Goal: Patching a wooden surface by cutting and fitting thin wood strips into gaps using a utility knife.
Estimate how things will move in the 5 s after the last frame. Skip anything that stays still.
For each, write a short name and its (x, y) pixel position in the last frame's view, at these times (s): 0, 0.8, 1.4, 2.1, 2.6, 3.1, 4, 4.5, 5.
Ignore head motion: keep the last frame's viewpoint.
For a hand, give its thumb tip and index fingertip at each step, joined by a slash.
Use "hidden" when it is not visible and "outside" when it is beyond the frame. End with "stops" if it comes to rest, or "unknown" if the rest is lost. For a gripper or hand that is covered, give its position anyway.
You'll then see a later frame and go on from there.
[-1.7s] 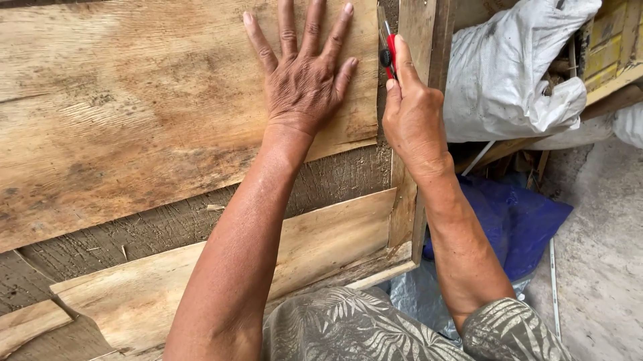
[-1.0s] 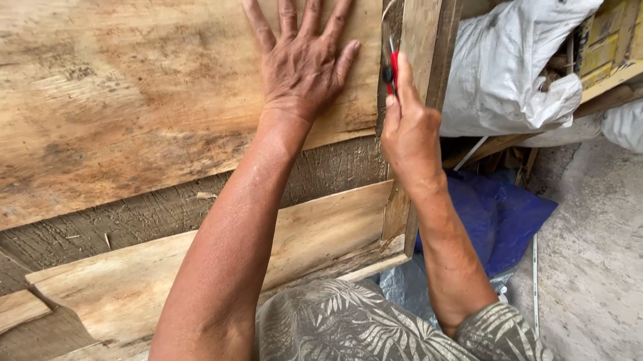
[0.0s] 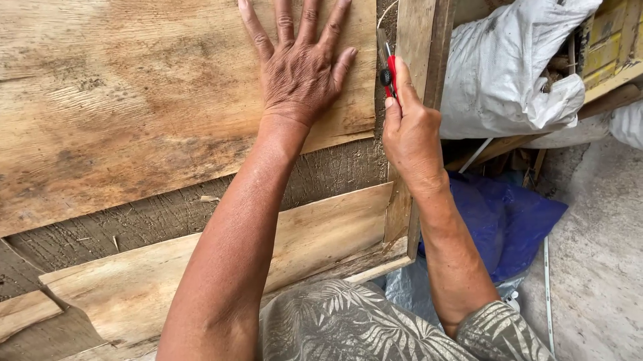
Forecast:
red utility knife: (390, 72) (387, 97) (393, 65) (403, 5) outside (378, 45) (372, 111) (382, 106) (398, 98)
large wide wood veneer sheet: (92, 96) (92, 96) (92, 96) (92, 96) (92, 96) (92, 96) (108, 83) (146, 92) (169, 84)
left hand: (358, 45)/outside (355, 45)/(336, 13) (358, 43)/outside (354, 48)/outside (346, 47)/outside (322, 40)/outside (44, 218)/(57, 222) (58, 218)/(60, 226) (83, 215)/(82, 215)
right hand: (392, 98)/(401, 55) (389, 124)/(399, 85) (398, 92)/(406, 51) (402, 22)/outside (449, 5)/outside (378, 63)/(386, 46) (372, 123)/(387, 110) (378, 113)/(386, 115) (396, 109)/(399, 119)

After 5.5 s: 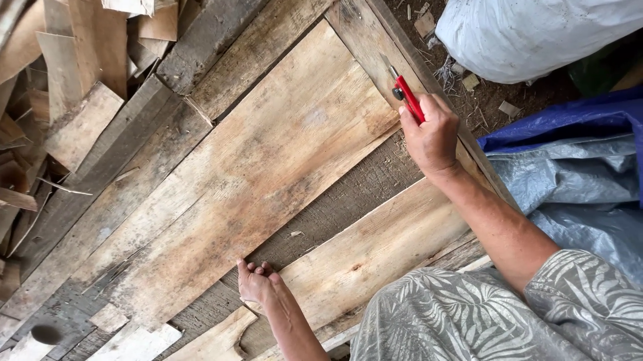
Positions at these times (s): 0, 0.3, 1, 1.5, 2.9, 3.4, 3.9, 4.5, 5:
red utility knife: (406, 94) (401, 93) (418, 87) (395, 90) (319, 66) (328, 61) (334, 40) (325, 44) (318, 52)
large wide wood veneer sheet: (237, 178) (234, 178) (233, 180) (233, 180) (224, 194) (223, 199) (214, 199) (217, 199) (210, 198)
left hand: (239, 261)/(244, 266) (240, 260)/(242, 261) (269, 220)/(262, 218) (357, 130)/(335, 103) (197, 239)/(179, 269) (212, 248)/(193, 272) (280, 238)/(289, 238) (281, 225)/(287, 229) (278, 227)/(284, 230)
right hand: (402, 103)/(407, 102) (394, 103)/(400, 98) (411, 105)/(414, 99) (391, 109)/(403, 98) (336, 68)/(322, 55) (338, 63)/(328, 52) (338, 56)/(330, 29) (332, 56)/(325, 42) (349, 63)/(327, 37)

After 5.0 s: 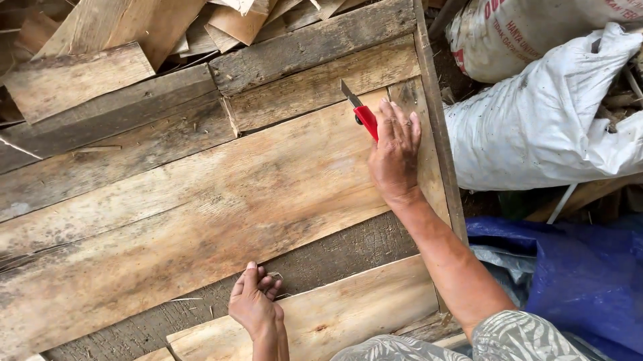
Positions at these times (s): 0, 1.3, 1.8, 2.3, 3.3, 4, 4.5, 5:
red utility knife: (364, 115) (339, 123) hidden hidden (417, 288) (450, 298) (449, 305) (448, 299)
large wide wood veneer sheet: (196, 213) (151, 259) (176, 297) outside stops
left hand: (250, 264)/(255, 269) (243, 271)/(253, 280) (217, 234)/(180, 219) (214, 231)/(173, 217) (288, 334)/(256, 296) outside/(189, 360) outside outside
right hand: (385, 135)/(379, 107) (353, 133)/(339, 110) unknown

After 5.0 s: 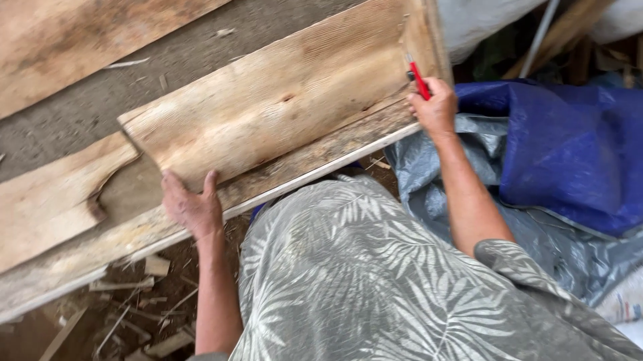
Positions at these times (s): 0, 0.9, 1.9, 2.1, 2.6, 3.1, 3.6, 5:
red utility knife: (417, 77) (419, 59) (414, 6) (418, 3) (420, 8) (419, 3) outside outside
left hand: (216, 169)/(167, 168) (217, 166)/(164, 170) (216, 167)/(163, 172) (215, 168)/(163, 171) (215, 166)/(163, 171) (216, 166)/(165, 170) (275, 108)/(233, 83) (286, 107)/(242, 79)
right hand: (411, 93)/(417, 81) (414, 76)/(414, 69) (398, 25)/(401, 10) (398, 23)/(403, 6) (397, 22)/(404, 7) (397, 21)/(407, 9) (398, 20)/(408, 6) (392, 18)/(402, 13)

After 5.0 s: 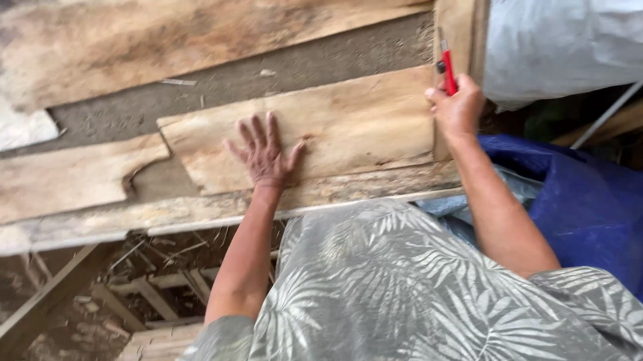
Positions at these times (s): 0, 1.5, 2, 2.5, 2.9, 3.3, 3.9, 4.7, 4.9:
red utility knife: (446, 68) (448, 107) (454, 102) (446, 104) (447, 107) (449, 100) (435, 109) (407, 111) (410, 107)
short wood veneer strip with knot: (301, 134) (297, 121) (299, 124) (300, 131) (303, 135) (301, 136) (304, 135) (297, 133) (297, 131)
left hand: (304, 144)/(271, 111) (269, 170)/(268, 174) (198, 148)/(157, 149) (199, 152)/(166, 155) (200, 156)/(169, 157) (202, 157)/(173, 156) (317, 130)/(284, 97) stops
right hand: (429, 88)/(440, 86) (431, 127)/(440, 118) (437, 117)/(441, 111) (435, 116)/(437, 117) (435, 121)/(438, 124) (435, 121)/(440, 120) (436, 122)/(436, 94) (415, 125)/(419, 97) (412, 121)/(419, 93)

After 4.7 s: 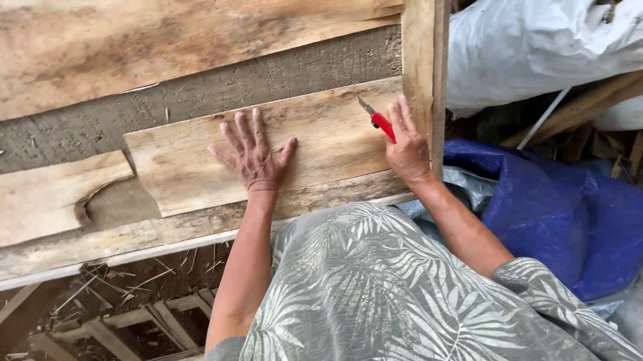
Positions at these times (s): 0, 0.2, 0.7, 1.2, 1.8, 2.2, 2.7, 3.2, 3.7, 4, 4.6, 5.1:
red utility knife: (380, 121) (382, 118) (381, 116) (385, 117) (381, 118) (384, 116) (386, 127) (380, 126) (383, 130) (379, 127) (371, 131) (376, 135)
short wood veneer strip with knot: (273, 146) (274, 145) (285, 146) (288, 149) (284, 151) (285, 150) (278, 153) (282, 146) (284, 147) (281, 147) (276, 146) (281, 158)
left hand: (293, 138)/(257, 108) (292, 138)/(257, 108) (197, 152)/(155, 156) (175, 171)/(141, 164) (163, 175)/(140, 163) (161, 176)/(139, 165) (147, 185)/(127, 177) (167, 183)/(153, 164) (187, 171)/(151, 153) (191, 169)/(159, 153) (207, 165)/(171, 142) (192, 179)/(155, 165)
right hand: (388, 134)/(391, 107) (385, 130)/(390, 104) (384, 128)/(390, 98) (378, 134)/(394, 97) (376, 134)/(391, 96) (377, 135)/(393, 100) (377, 141)/(392, 120) (371, 139)/(385, 117) (373, 136)/(387, 116) (368, 138)/(385, 114) (361, 143)/(380, 114) (369, 148)/(382, 126)

